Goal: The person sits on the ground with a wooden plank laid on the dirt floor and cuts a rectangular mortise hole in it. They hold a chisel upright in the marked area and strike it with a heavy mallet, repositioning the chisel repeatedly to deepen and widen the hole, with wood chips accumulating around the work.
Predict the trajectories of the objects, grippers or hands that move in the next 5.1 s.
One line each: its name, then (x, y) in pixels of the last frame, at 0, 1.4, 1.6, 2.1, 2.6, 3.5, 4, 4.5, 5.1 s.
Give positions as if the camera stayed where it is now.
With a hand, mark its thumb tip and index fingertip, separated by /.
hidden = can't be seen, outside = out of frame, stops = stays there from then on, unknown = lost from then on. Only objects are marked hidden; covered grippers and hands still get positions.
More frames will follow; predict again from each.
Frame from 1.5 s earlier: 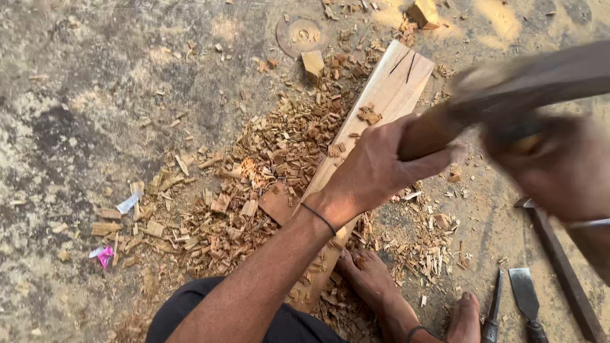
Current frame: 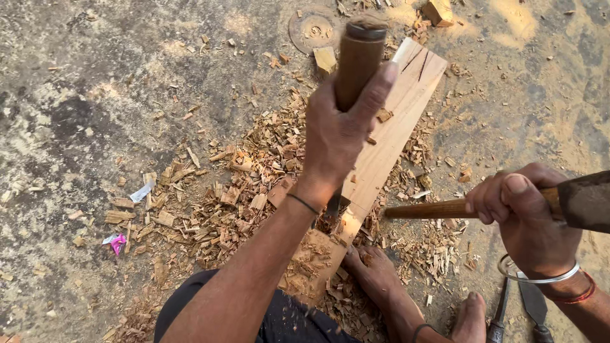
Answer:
wooden-handled chisel: (355, 81) (384, 111) (368, 117) (344, 111) (379, 110) (401, 125) (411, 140) (400, 171) (371, 134)
adze-style hammer with wooden handle: (539, 203) (530, 216) (527, 215) (508, 216) (535, 198) outside (585, 115) (514, 148) (492, 245)
left hand: (385, 83)/(375, 95) (431, 123)/(410, 108) (409, 123)/(395, 115) (389, 115)/(380, 114) (423, 122)/(407, 110) (437, 137)/(411, 128) (449, 166)/(422, 153) (436, 210)/(407, 197) (410, 136)/(386, 139)
right hand: (513, 182)/(509, 211) (508, 190)/(500, 215) (507, 192)/(499, 215) (532, 193)/(526, 216) (476, 181)/(454, 194) (367, 232)/(371, 242) (370, 229)/(367, 237) (485, 176)/(512, 197) (467, 235)/(466, 248)

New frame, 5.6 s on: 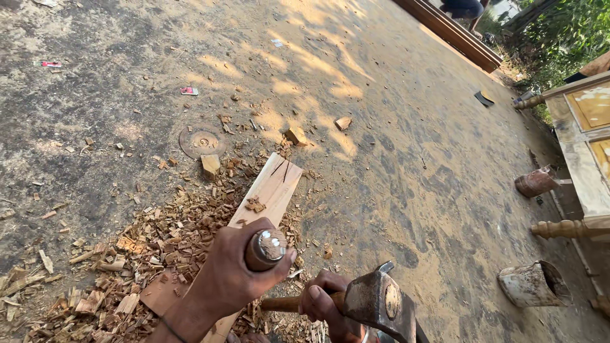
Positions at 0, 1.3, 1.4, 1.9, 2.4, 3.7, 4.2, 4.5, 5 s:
wooden-handled chisel: (261, 253) (266, 230) (271, 246) (246, 187) (254, 227) (265, 228) (273, 230) (276, 228) (250, 211)
adze-style hammer with wooden handle: (338, 304) (342, 238) (343, 237) (360, 276) (369, 279) (409, 189) (374, 168) (375, 142) (373, 228)
left hand: (292, 256)/(273, 258) (293, 241)/(281, 233) (295, 263)/(286, 244) (267, 189)/(257, 189) (283, 238)/(272, 230) (291, 243)/(277, 227) (298, 246)/(284, 227) (300, 243)/(288, 224) (270, 217)/(263, 215)
right hand: (322, 293)/(322, 308) (286, 278)/(298, 284) (318, 256)/(332, 262) (327, 269)/(334, 285) (339, 273)/(347, 288) (256, 323)/(254, 336) (294, 268)/(300, 277) (242, 322)/(244, 338) (341, 242)/(352, 248)

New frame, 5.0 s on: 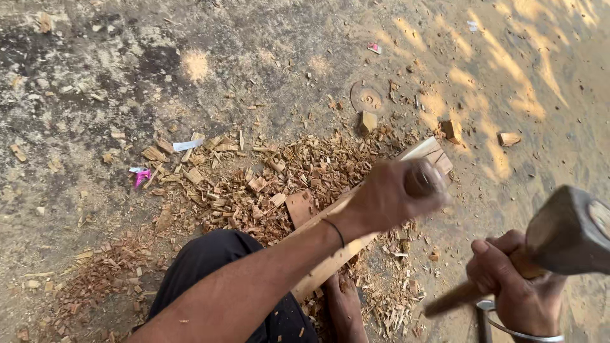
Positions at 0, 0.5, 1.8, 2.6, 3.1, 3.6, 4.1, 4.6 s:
wooden-handled chisel: (419, 181) (390, 150) (424, 210) (422, 211) (416, 208) (435, 170) (420, 178) (425, 187)
adze-style hammer with wooden handle: (524, 264) (463, 284) (472, 289) (583, 262) (482, 256) (477, 285) (484, 292) (488, 292)
left hand: (441, 195)/(428, 190) (433, 162)/(415, 161) (457, 232)/(443, 210) (447, 228)/(435, 203) (447, 234)/(434, 213) (456, 190)/(438, 175) (452, 206)/(443, 187) (455, 215)/(443, 198)
right hand: (473, 257)/(483, 268) (433, 270)/(433, 284) (439, 270)/(440, 287) (370, 258)/(355, 270) (403, 255)/(412, 272) (445, 257)/(451, 278) (449, 266)/(456, 287) (451, 268)/(458, 289)

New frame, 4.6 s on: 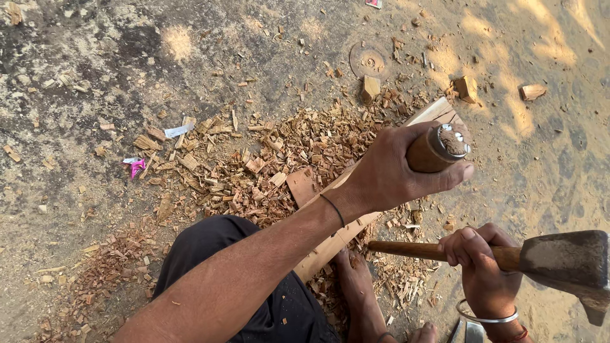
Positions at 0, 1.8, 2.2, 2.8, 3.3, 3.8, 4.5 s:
wooden-handled chisel: (432, 152) (429, 175) (416, 173) (420, 168) (421, 150) (428, 179) (450, 180)
adze-style hammer with wooden handle: (507, 258) hidden hidden hidden (465, 260) (466, 264) (585, 254)
left hand: (466, 180)/(453, 162) (448, 197)/(430, 187) (433, 189)/(429, 166) (441, 172)/(426, 162) (456, 164)/(429, 160) (465, 205)/(442, 194) (475, 203)/(460, 185)

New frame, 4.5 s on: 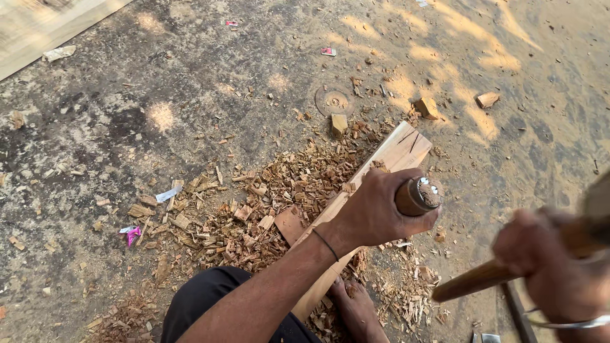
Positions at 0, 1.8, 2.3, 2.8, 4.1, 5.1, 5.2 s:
wooden-handled chisel: (413, 198) (392, 193) (401, 192) (379, 149) (389, 207) (394, 195) (395, 201)
adze-style hammer with wooden handle: (562, 243) (461, 220) hidden hidden (528, 252) (534, 156) (475, 203)
left hand: (438, 215)/(423, 200) (417, 212)/(410, 193) (414, 218)/(407, 209) (404, 157)/(392, 155) (423, 222)/(400, 218) (423, 210)/(406, 202) (426, 210)/(413, 195)
right hand: (357, 263)/(352, 275) (435, 235)/(448, 245) unknown

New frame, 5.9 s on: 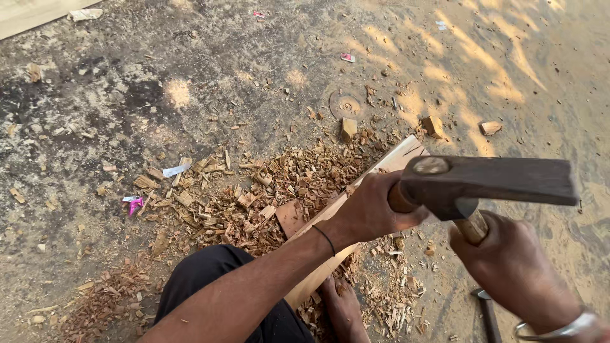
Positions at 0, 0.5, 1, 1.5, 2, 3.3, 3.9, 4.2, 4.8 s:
wooden-handled chisel: (399, 198) (368, 161) (400, 199) (425, 216) (422, 209) (408, 203) (404, 192) (421, 211) (407, 199)
adze-style hammer with wooden handle: (467, 219) (467, 269) (480, 291) (477, 279) (555, 264) (572, 150) (499, 274) (479, 285) (486, 291)
left hand: (431, 215)/(415, 201) (405, 177)/(394, 177) (432, 217)/(418, 206) (444, 239)/(443, 215) (437, 228)/(435, 206) (427, 220)/(415, 205) (427, 222)/(416, 210) (440, 238)/(433, 223) (433, 220)/(423, 207)
right hand: (366, 259)/(368, 273) (433, 251)/(438, 266) (446, 264)/(451, 282) (446, 254)/(449, 275) (332, 285)/(328, 295) (327, 273)/(323, 284) (452, 264)/(462, 276) (442, 268)/(449, 282) (448, 273)/(456, 291)

